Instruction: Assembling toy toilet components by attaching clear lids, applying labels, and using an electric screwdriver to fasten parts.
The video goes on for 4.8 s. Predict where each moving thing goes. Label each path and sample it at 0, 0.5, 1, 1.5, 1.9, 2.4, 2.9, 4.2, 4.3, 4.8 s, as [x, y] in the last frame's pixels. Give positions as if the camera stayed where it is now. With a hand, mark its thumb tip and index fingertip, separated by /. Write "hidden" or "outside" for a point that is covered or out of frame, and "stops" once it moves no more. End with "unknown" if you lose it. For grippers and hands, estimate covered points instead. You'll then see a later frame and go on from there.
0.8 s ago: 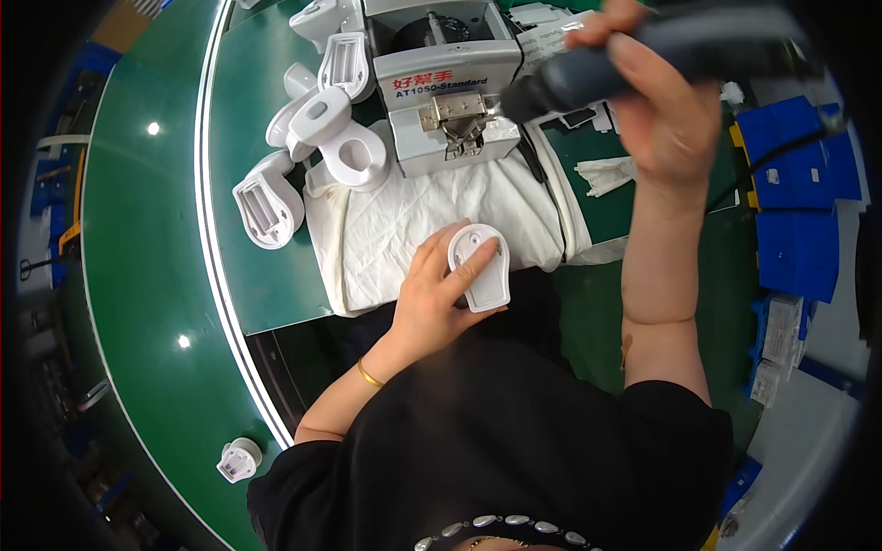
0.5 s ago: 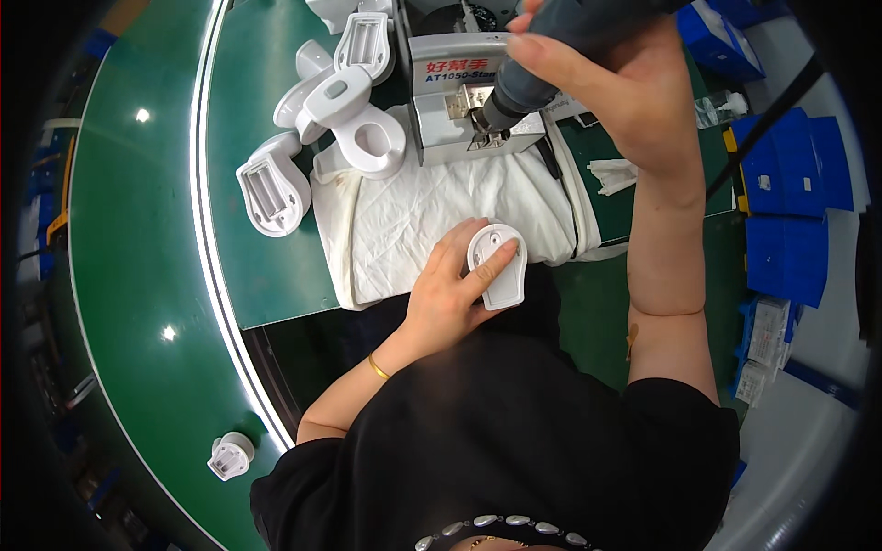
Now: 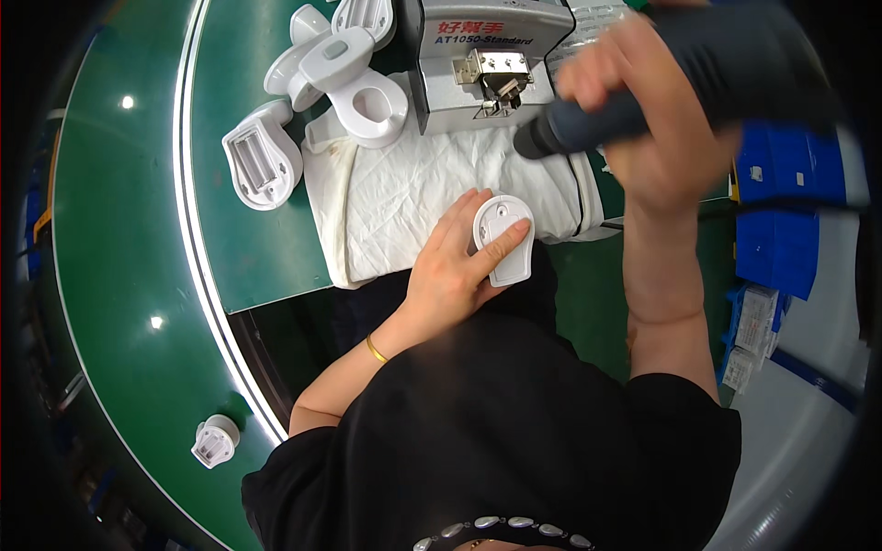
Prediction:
white toy toilet: [503, 240] [508, 239] [509, 236] [509, 239] [511, 233] [508, 239] [500, 240] [640, 135] [634, 148] [595, 109]
dark electric screwdriver: [668, 85] [675, 217] [651, 221] [651, 216] [647, 242] [707, 148] [680, 147] stops
sheet of logo stickers: [590, 28] [590, 28] [590, 28] [590, 28] [590, 28] [590, 28] [590, 28] [604, 37] [603, 39] [614, 33]
left hand: [501, 272]/[530, 227] [499, 277]/[528, 227] [500, 275]/[529, 225] [500, 276]/[529, 226] [504, 274]/[532, 225] [492, 275]/[533, 222] [498, 269]/[544, 251] [656, 89]/[641, 100] [656, 107]/[647, 103] [615, 79]/[621, 52]
right hand: [682, 87]/outside [615, 197]/[644, 105] [599, 190]/[631, 127] [585, 189]/[624, 108] [581, 186]/[615, 94] [695, 109]/[704, 109] [671, 115]/[673, 117] [619, 16]/[623, 13] stops

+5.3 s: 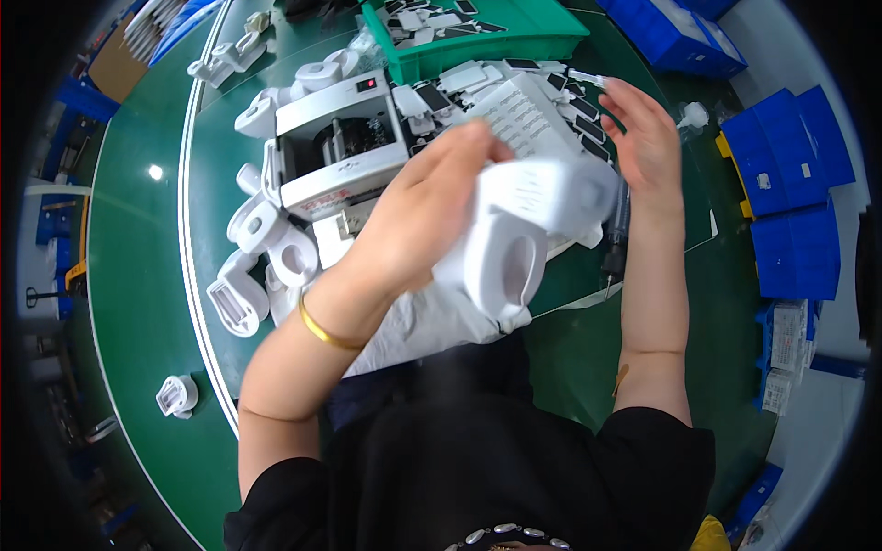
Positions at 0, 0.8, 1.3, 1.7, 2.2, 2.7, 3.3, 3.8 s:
white toy toilet: [524, 231] [381, 408] [378, 385] [386, 389] stops
ingenuity logo sticker: [586, 77] [423, 285] [393, 355] [373, 369] [376, 369] [373, 375] [377, 367] [378, 367]
left hand: [479, 137]/[514, 167] [370, 396]/[390, 370] [348, 357]/[349, 321] [335, 347]/[358, 327] [335, 347]/[362, 330] stops
right hand: [614, 89]/[604, 84] [458, 305]/[446, 292] [427, 356]/[405, 348] [403, 362]/[388, 363] [404, 360]/[389, 364] [402, 364]/[388, 367] [405, 358]/[390, 360] [404, 361]/[391, 361]

